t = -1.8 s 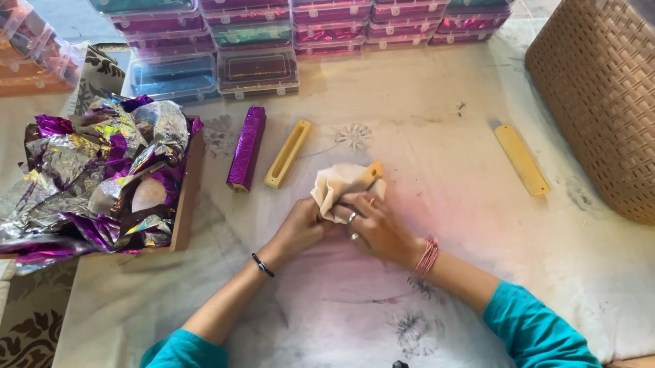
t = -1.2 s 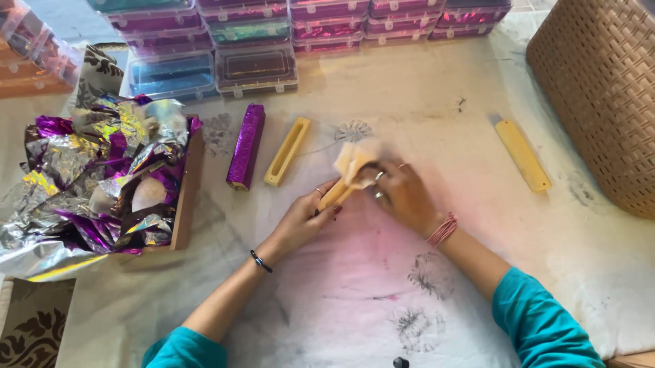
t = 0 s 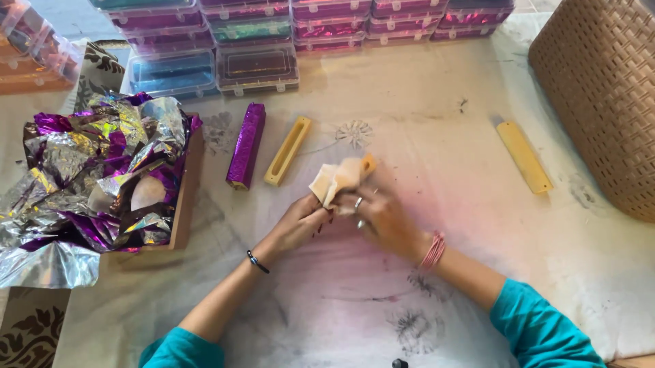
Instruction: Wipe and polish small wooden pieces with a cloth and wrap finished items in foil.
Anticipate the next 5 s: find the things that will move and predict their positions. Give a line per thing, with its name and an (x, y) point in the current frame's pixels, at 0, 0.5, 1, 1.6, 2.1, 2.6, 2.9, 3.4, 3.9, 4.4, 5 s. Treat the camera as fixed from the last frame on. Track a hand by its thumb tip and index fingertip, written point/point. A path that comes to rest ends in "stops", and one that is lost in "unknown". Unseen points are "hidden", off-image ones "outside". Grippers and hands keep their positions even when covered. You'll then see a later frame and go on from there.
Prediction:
cream polishing cloth: (337, 181) (343, 179) (387, 153) (359, 176) (361, 185) (365, 192) (446, 159) (532, 127) (411, 191) (452, 144) (374, 177)
slotted yellow wooden piece: (347, 183) (348, 182) (351, 185) (361, 195) (356, 198) (357, 199) (368, 187) (462, 167) (489, 174) stops
slotted yellow wooden piece: (523, 156) (523, 156) (523, 156) (523, 156) (523, 156) (523, 156) (523, 156) (542, 113) (413, 218) (358, 195) (354, 190)
left hand: (331, 211)/(339, 194) (331, 212)/(336, 203) (332, 213)/(342, 183) (335, 212)/(346, 194) (340, 210)/(342, 196) (342, 206)/(339, 197) (343, 205)/(344, 194) (434, 181)/(438, 171) (369, 206)/(374, 174) (347, 210)/(337, 191) (352, 212)/(341, 195)
right hand: (366, 216)/(342, 200) (365, 213)/(344, 198) (391, 183)/(379, 169) (366, 203)/(355, 181) (360, 205)/(351, 184) (368, 209)/(360, 177) (454, 171)/(464, 155) (516, 127)/(535, 124) (414, 186)/(398, 181) (457, 137)/(458, 131) (374, 200)/(367, 186)

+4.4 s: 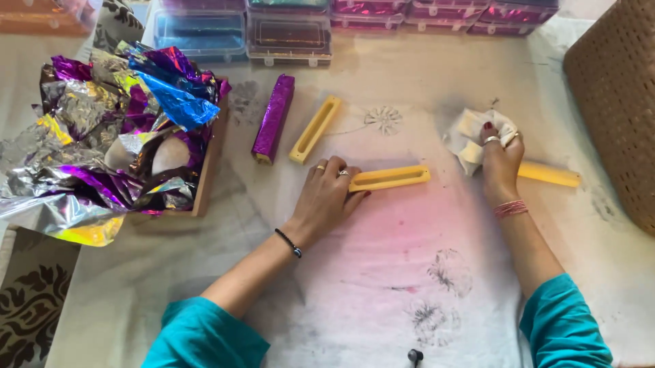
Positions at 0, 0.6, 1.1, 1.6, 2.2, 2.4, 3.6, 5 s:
cream polishing cloth: (475, 137) (396, 164) (378, 174) (376, 170) (407, 147) (412, 142) (379, 174) (397, 170)
slotted yellow wooden piece: (388, 179) (382, 175) (388, 167) (387, 172) (384, 170) (390, 172) (379, 179) (346, 173)
left hand: (365, 195)/(357, 174) (370, 197)/(361, 179) (363, 195)/(358, 176) (357, 195)/(355, 177) (366, 192)/(364, 165) (364, 191)/(363, 161) (351, 179)/(353, 168) (370, 184)/(362, 175)
right hand: (482, 131)/(483, 124) (393, 187)/(388, 173) (381, 196)/(371, 181) (379, 197)/(371, 188) (412, 171)/(405, 152) (401, 172)/(407, 140) (372, 184)/(368, 161) (420, 149)/(405, 151)

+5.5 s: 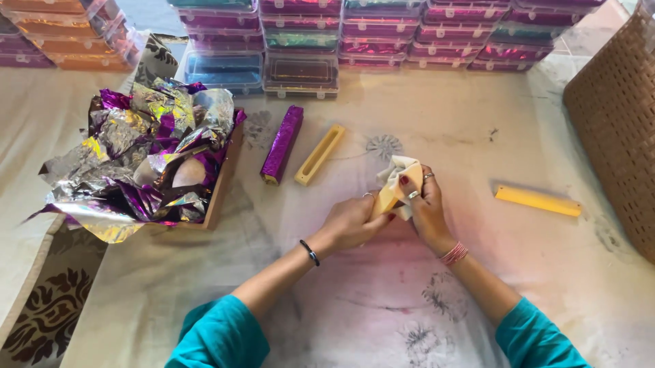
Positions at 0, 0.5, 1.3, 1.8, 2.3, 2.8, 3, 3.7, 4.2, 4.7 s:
cream polishing cloth: (402, 180) (419, 173) (379, 191) (378, 190) (380, 192) (379, 190) (397, 173) stops
slotted yellow wooden piece: (387, 196) (389, 198) (382, 199) (376, 199) (376, 197) (369, 206) (368, 202) (372, 204) (365, 205) (362, 204)
left hand: (390, 216)/(385, 200) (380, 220)/(383, 190) (357, 192)/(367, 201) (348, 180)/(367, 188) (345, 179)/(367, 190) (347, 179)/(366, 200) (349, 180)/(373, 195) (350, 181)/(377, 198) (343, 204)/(337, 204) (342, 202)/(338, 205)
right hand: (407, 177)/(405, 168) (423, 170)/(425, 161) (377, 207)/(369, 183) (369, 219)/(355, 194) (367, 219)/(353, 197) (375, 225)/(354, 203) (391, 207)/(376, 184) (392, 206)/(381, 174) (389, 209)/(381, 180) (386, 209)/(380, 179)

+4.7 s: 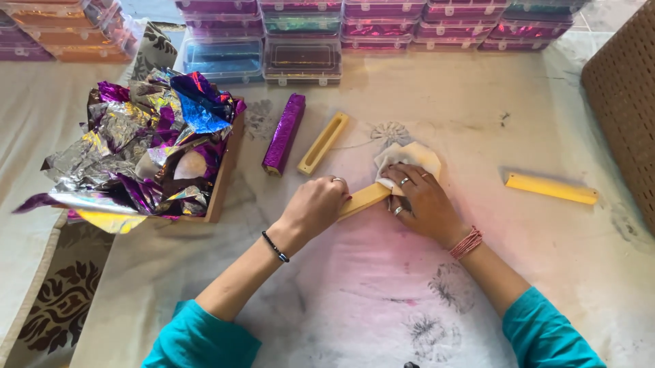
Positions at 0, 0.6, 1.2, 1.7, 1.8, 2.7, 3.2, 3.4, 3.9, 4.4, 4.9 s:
cream polishing cloth: (407, 164) (407, 163) (408, 163) (406, 163) (406, 164) (408, 164) (409, 175) (412, 172) (425, 209) (434, 200) (452, 177)
slotted yellow wooden piece: (368, 197) (367, 194) (369, 199) (368, 197) (368, 198) (366, 196) (374, 176) (381, 181) (392, 188) stops
left hand: (348, 196)/(343, 198) (337, 183)/(334, 184) (345, 199)/(337, 197) (356, 192)/(353, 194) (352, 187)/(348, 190) (342, 189)/(329, 192) (354, 183)/(355, 156) (362, 193)/(364, 171) (370, 209)/(375, 181) stops
right hand: (393, 202)/(387, 171) (393, 201)/(387, 171) (393, 201)/(386, 171) (390, 202)/(384, 171) (390, 202)/(385, 171) (390, 200)/(386, 172) (401, 186)/(401, 163) (422, 174)/(412, 163) (378, 195)/(378, 180) (376, 196)/(377, 189) (460, 141)/(464, 132)

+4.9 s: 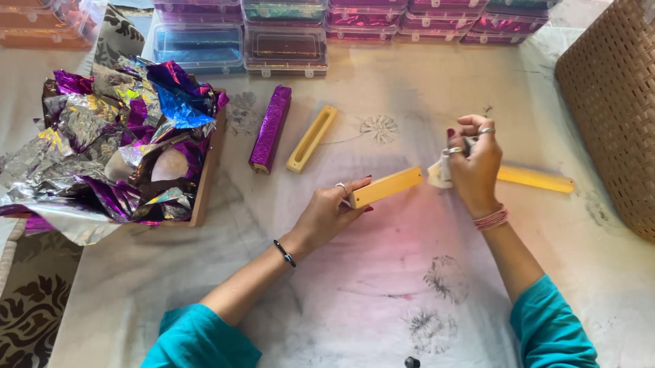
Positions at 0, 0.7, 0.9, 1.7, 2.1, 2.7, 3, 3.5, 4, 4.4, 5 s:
cream polishing cloth: (445, 171) (440, 189) (443, 187) (406, 166) (412, 162) (396, 163) (412, 150) (414, 147) (401, 157) (409, 156) (409, 154)
slotted yellow wooden piece: (386, 188) (388, 187) (387, 187) (379, 181) (376, 180) (371, 172) (375, 172) (373, 172) (373, 176) (379, 177) (373, 173)
left hand: (366, 209)/(370, 178) (367, 210)/(369, 179) (368, 211)/(370, 179) (362, 201)/(354, 178) (359, 200)/(352, 175) (351, 193)/(351, 169) (346, 196)/(341, 151) (346, 195)/(346, 164) (352, 198)/(351, 164) (356, 204)/(352, 160) (351, 192)/(344, 166)
right hand: (453, 135)/(457, 126) (375, 195)/(373, 187) (384, 184)/(386, 178) (394, 185)/(386, 163) (394, 183)/(383, 159) (391, 184)/(378, 164) (400, 179)/(384, 162) (405, 172)/(397, 154) (394, 186)/(383, 169) (402, 182)/(388, 175) (406, 179)/(390, 158)

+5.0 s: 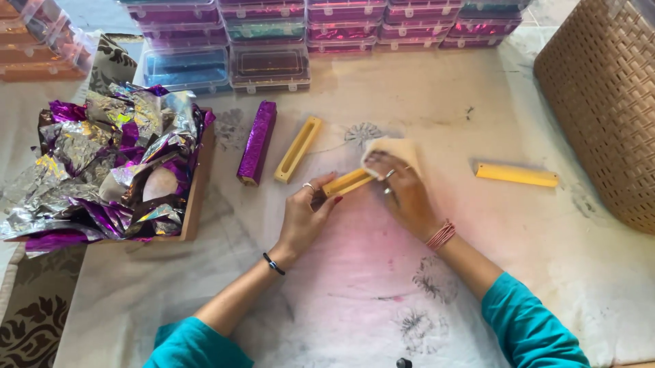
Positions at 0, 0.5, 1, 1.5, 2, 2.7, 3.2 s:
cream polishing cloth: (389, 157) (361, 182) (447, 136) (453, 145) stops
slotted yellow wooden piece: (357, 179) (358, 187) (357, 180) (345, 169) (328, 156) (374, 157) (357, 178)
slotted yellow wooden piece: (298, 149) (298, 149) (298, 149) (298, 149) (318, 151) (357, 180) (356, 188)
left hand: (337, 198)/(329, 173) (334, 202)/(318, 164) (336, 198)/(331, 177) (327, 194)/(315, 169) (311, 179)/(302, 158) (327, 194)/(324, 158) (327, 198)/(330, 168)
right hand: (389, 182)/(371, 163) (378, 192)/(358, 169) (451, 156)/(454, 126) (380, 182)/(385, 152) (382, 182)/(387, 151) (398, 176)/(389, 155) (382, 187)/(369, 164)

